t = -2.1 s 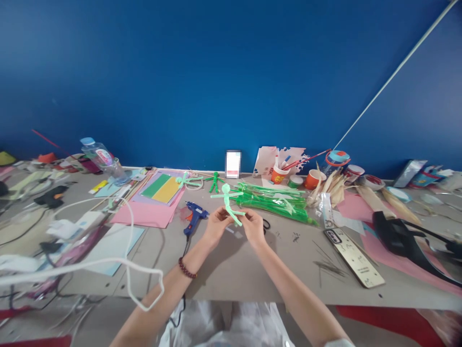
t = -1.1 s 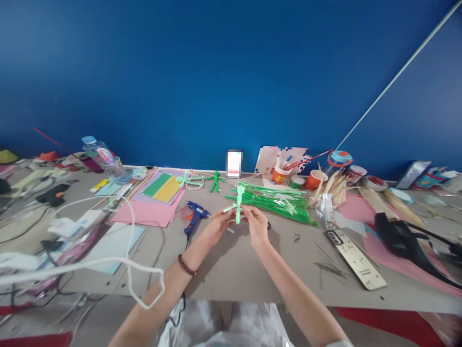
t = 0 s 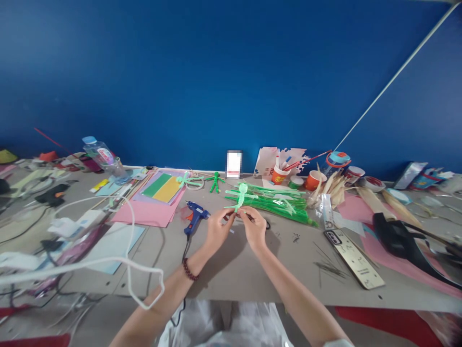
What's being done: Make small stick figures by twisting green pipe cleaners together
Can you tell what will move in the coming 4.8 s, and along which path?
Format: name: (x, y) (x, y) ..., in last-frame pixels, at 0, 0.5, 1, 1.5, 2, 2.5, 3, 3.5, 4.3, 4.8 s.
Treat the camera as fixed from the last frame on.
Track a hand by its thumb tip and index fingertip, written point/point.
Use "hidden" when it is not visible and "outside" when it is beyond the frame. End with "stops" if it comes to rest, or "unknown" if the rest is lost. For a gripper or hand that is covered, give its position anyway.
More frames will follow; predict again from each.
left hand: (236, 216)/(237, 212) (235, 213)/(235, 214) (234, 212)/(232, 211) (235, 215)/(237, 214) (236, 214)/(236, 219) (235, 219)/(234, 221) (232, 215)/(234, 212) (237, 217)/(231, 225) (237, 216)/(236, 214) (236, 216)/(235, 220)

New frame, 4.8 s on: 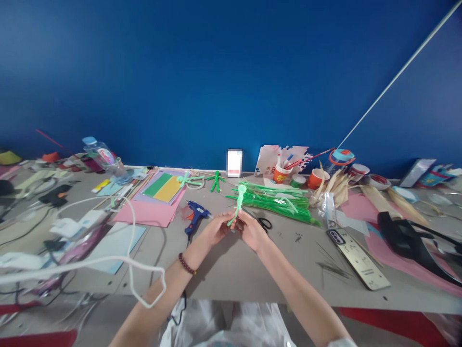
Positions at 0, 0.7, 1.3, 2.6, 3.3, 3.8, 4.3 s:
light green pipe cleaner stick figure: (240, 202) (241, 203) (243, 206) (240, 202) (239, 204) (232, 207) (227, 207)
left hand: (237, 216)/(235, 220) (238, 215)/(238, 221) (242, 219)/(242, 216) (237, 213)/(238, 221) (236, 211)/(239, 217) (234, 210)/(235, 206) (230, 206)/(227, 209)
right hand: (238, 211)/(234, 212) (238, 211)/(235, 211) (241, 211)/(244, 218) (240, 210)/(238, 210) (241, 209)/(237, 210) (236, 214)/(234, 214) (237, 211)/(231, 216)

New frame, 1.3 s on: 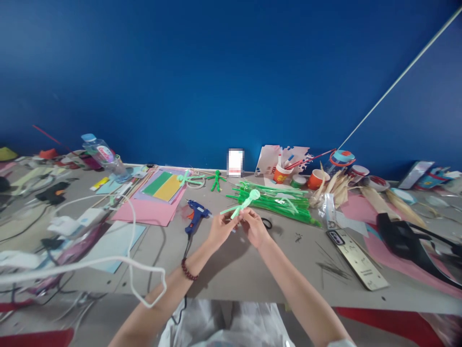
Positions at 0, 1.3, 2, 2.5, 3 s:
light green pipe cleaner stick figure: (243, 205) (241, 202) (239, 204) (233, 206) (228, 206)
left hand: (243, 218)/(242, 216) (237, 213)/(239, 221) (237, 211)/(239, 216) (234, 209)/(236, 206) (230, 206)/(228, 209)
right hand: (241, 211)/(245, 218) (240, 209)/(238, 210) (241, 209)/(237, 209) (236, 214)/(234, 214) (237, 210)/(231, 216)

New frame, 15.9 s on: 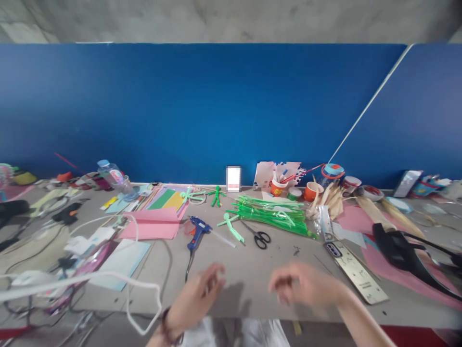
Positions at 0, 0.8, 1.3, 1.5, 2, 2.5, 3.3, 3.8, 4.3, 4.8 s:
light green pipe cleaner stick figure: (231, 227) (229, 224) (228, 213) (228, 212) (228, 213) (229, 214) (224, 212) (221, 213) (222, 212) (232, 218)
light green pipe cleaner: hidden hidden (252, 189) (245, 207) (244, 215) (242, 216) (247, 215) (241, 218) (243, 215) hidden
left hand: (226, 265)/(227, 259) (228, 224)/(224, 213) (229, 213)/(223, 207) (231, 215)/(227, 211) (232, 214)/(229, 214) (233, 215)/(234, 214) (230, 213)/(227, 221) (227, 212)/(224, 219) (223, 210)/(225, 213) (233, 216)/(236, 217)
right hand: (274, 265)/(266, 266) (256, 198)/(255, 198) (255, 192)/(250, 189) (240, 211)/(239, 211) (237, 219)/(237, 220) (239, 220)/(236, 223) (239, 218)/(239, 218) (237, 220)/(234, 221) (238, 217)/(236, 221) unknown

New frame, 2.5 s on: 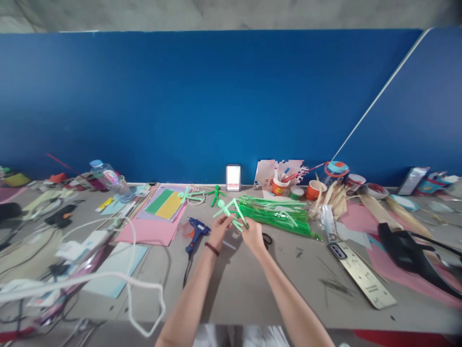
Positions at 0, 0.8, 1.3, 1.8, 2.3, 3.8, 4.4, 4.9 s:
light green pipe cleaner stick figure: (229, 215) (223, 214) (221, 214) (222, 214) (232, 219) (231, 220) (237, 223) (241, 225)
light green pipe cleaner: (243, 217) (248, 215) (242, 218) (244, 216) hidden (241, 221) (262, 230) (260, 228)
left hand: (233, 216)/(235, 215) (231, 214)/(227, 222) (227, 213)/(223, 221) (222, 211)/(225, 213) (234, 217)/(237, 218) (233, 218)/(234, 219) (239, 219)/(238, 226) (244, 222)/(243, 228)

